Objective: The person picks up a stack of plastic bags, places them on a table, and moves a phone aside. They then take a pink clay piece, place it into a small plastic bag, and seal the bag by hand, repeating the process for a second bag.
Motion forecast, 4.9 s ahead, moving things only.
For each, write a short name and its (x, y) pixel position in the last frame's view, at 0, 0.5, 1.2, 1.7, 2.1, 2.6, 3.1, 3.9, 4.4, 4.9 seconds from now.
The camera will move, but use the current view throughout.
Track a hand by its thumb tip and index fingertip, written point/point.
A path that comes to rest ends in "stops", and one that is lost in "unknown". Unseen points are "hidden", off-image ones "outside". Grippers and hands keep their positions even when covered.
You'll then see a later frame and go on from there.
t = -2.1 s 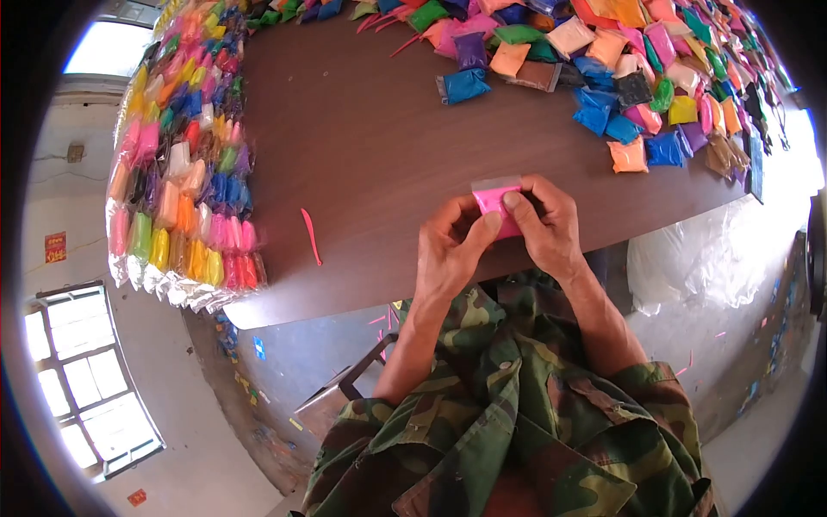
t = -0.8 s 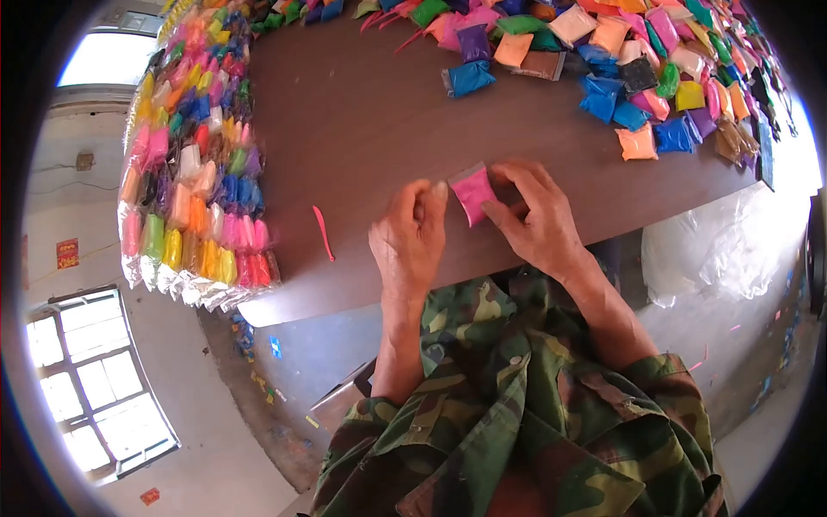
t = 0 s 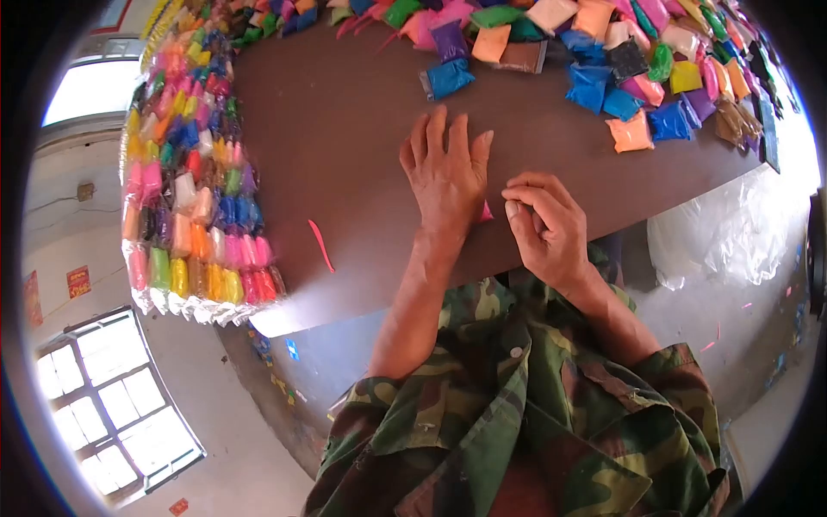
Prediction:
small bag of bright pink clay: (486, 211) (486, 211) (486, 211) (486, 211) (417, 234) (409, 243) (407, 232) (411, 236) (416, 234) (419, 237)
pink plastic clay knife: (320, 244) (320, 244) (320, 244) (320, 244) (317, 237) (372, 223) (407, 208) (436, 185) (415, 200) (417, 204)
left hand: (482, 135)/(460, 115) (458, 132)/(449, 132) (465, 130)/(444, 113) (356, 179)/(345, 173) (320, 245)/(312, 244) (371, 233)/(368, 224) (400, 217)/(398, 207) (424, 189)/(425, 185) (406, 211)/(405, 206) (411, 214)/(410, 208)
right hand: (517, 201)/(511, 193) (518, 207)/(516, 199) (494, 223)/(489, 211) (480, 244)/(469, 223) (457, 234)/(438, 217) (460, 249)/(435, 221) (458, 243)/(437, 220) (458, 247)/(438, 222) (461, 240)/(448, 226) (460, 243)/(453, 228)

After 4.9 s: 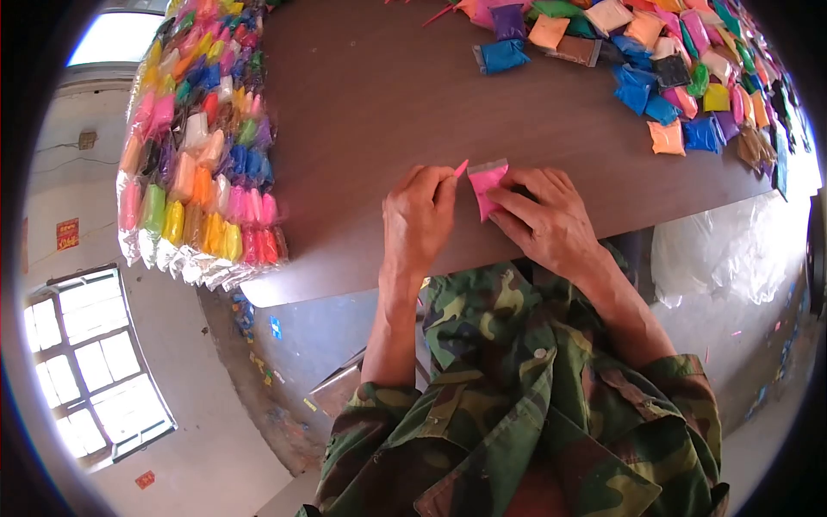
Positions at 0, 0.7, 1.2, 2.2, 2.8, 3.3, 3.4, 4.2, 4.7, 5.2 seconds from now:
small bag of bright pink clay: (488, 187) (485, 193) (480, 192) (480, 198) (473, 199) (468, 197) (469, 198) (479, 194) stops
pink plastic clay knife: (459, 171) (461, 184) (442, 192) (442, 213) (427, 203) hidden hidden hidden hidden (478, 164)
left hand: (452, 180)/(451, 174) (451, 195)/(452, 189) (436, 204)/(436, 198) (435, 219)/(433, 216) (421, 210)/(419, 200) (443, 205)/(442, 197) (450, 203)/(449, 195) (455, 208)/(455, 202) (459, 183)/(461, 175) (467, 169)/(469, 163)
right hand: (502, 216)/(500, 198) (498, 222)/(499, 198) (503, 215)/(497, 197) (490, 209)/(490, 194) (483, 215)/(478, 190) (484, 214)/(473, 190) (487, 212)/(476, 190) (512, 211)/(488, 195) stops

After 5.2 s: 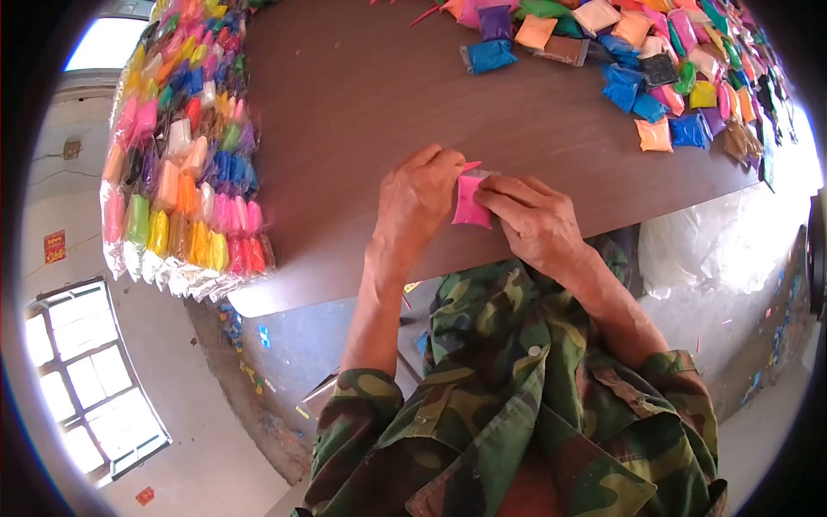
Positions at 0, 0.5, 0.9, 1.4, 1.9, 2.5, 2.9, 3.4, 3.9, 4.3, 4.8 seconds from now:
small bag of bright pink clay: (472, 199) (476, 203) (477, 204) (476, 204) (472, 202) (472, 200) (391, 145) (384, 142) (392, 141) stops
pink plastic clay knife: (468, 165) (471, 165) (482, 159) (472, 131) (392, 192) (345, 207) stops
left hand: (456, 171)/(458, 165) (462, 168)/(463, 163) (471, 161)/(472, 156) (460, 134)/(459, 128) (386, 198)/(384, 196) (340, 214)/(339, 213) stops
right hand: (501, 211)/(484, 198) (502, 212)/(487, 199) (501, 211)/(487, 201) (502, 211)/(491, 201) (489, 241)/(480, 207) (483, 228)/(469, 204) (404, 162)/(384, 145) (403, 178)/(378, 144) (585, 173)/(583, 152) (677, 156)/(683, 141) (678, 115)/(677, 107)

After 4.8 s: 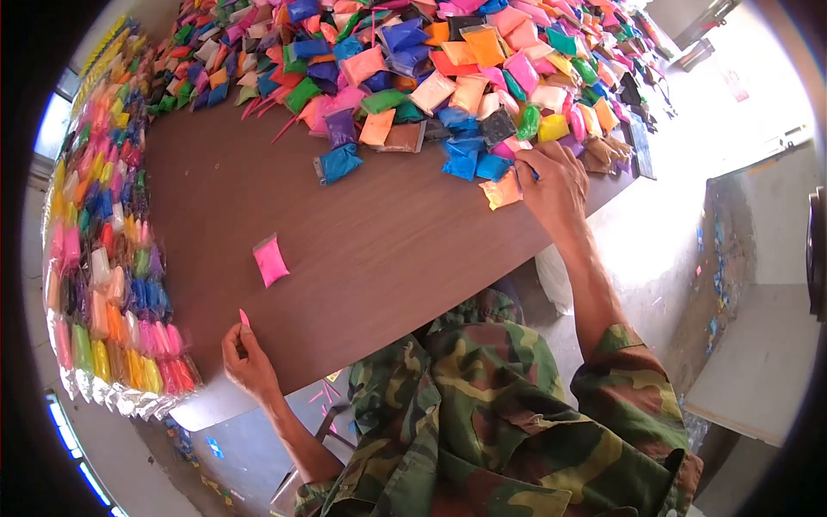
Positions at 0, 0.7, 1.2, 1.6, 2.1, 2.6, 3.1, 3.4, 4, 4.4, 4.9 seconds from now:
small bag of light pink clay: (505, 150) (505, 150) (503, 150) (514, 138) (436, 204) (523, 159) stops
small bag of pink clay: (521, 71) (521, 71) (521, 71) (521, 71) (521, 71) (521, 71) (521, 71) (521, 71) (530, 72) (402, 184) (316, 246)
right hand: (523, 163)/(520, 155) (520, 160)/(514, 147) (517, 161)/(512, 148) (542, 137)/(542, 132) (447, 184)/(447, 186) (544, 145)/(545, 132) (559, 111)/(561, 99) (548, 93)/(551, 80) (534, 88)/(546, 72) (403, 204)/(403, 186) (317, 265)/(321, 246)

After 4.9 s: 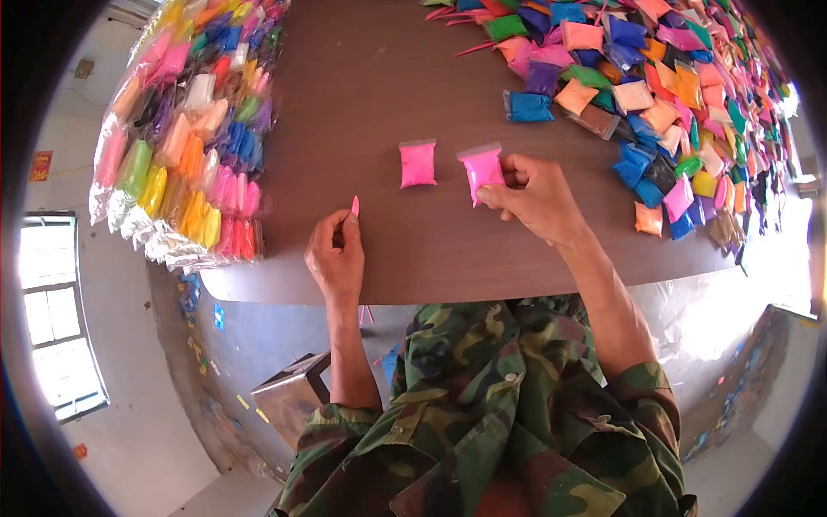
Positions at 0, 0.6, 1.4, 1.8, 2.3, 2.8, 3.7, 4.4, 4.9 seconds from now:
pink plastic clay knife: (355, 208) (355, 208) (362, 213) (361, 233) stops
small bag of pink clay: (483, 173) (466, 153) (471, 172) (497, 240) (515, 253) (516, 262) (518, 267) (526, 286) (519, 297)
left hand: (349, 216)/(347, 215) (349, 217)/(347, 215) (359, 221)/(350, 213) (483, 250)/(483, 223) (516, 268)/(509, 253) (517, 275)/(509, 268) (511, 281)/(506, 264) (506, 284)/(503, 277) (500, 304)/(497, 288)
right hand: (480, 191)/(484, 175) (469, 175)/(483, 143) (479, 191)/(485, 156) (506, 250)/(500, 226) (520, 270)/(514, 253) (528, 265)/(520, 253) (530, 270)/(526, 253) (523, 296)/(519, 279) (524, 313)/(517, 299)

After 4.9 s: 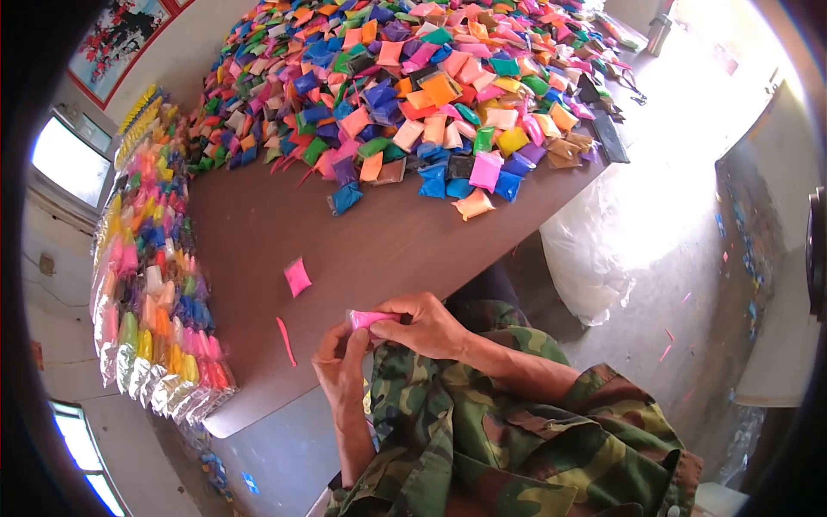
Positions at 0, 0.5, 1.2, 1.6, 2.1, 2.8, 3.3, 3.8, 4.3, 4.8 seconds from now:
small bag of pink clay: (372, 319) (367, 328) (337, 321) (332, 309) (327, 296) (331, 280) (340, 263) (348, 255) (345, 259) (341, 260)
left hand: (360, 330)/(360, 323) (355, 337)/(353, 333) (339, 333)/(337, 329) (335, 320)/(333, 320) (332, 309)/(330, 307) (340, 296)/(337, 296) (338, 273)/(340, 271) (344, 260)/(346, 262) (342, 260)/(344, 263) (344, 271)/(341, 269)
right hand: (376, 326)/(371, 321) (375, 331)/(371, 328) (343, 325)/(341, 318) (333, 307)/(329, 305) (322, 296)/(319, 291) (328, 283)/(327, 278) (342, 261)/(337, 254) (348, 252)/(343, 251) (346, 253)/(343, 252) (344, 260)/(339, 255)

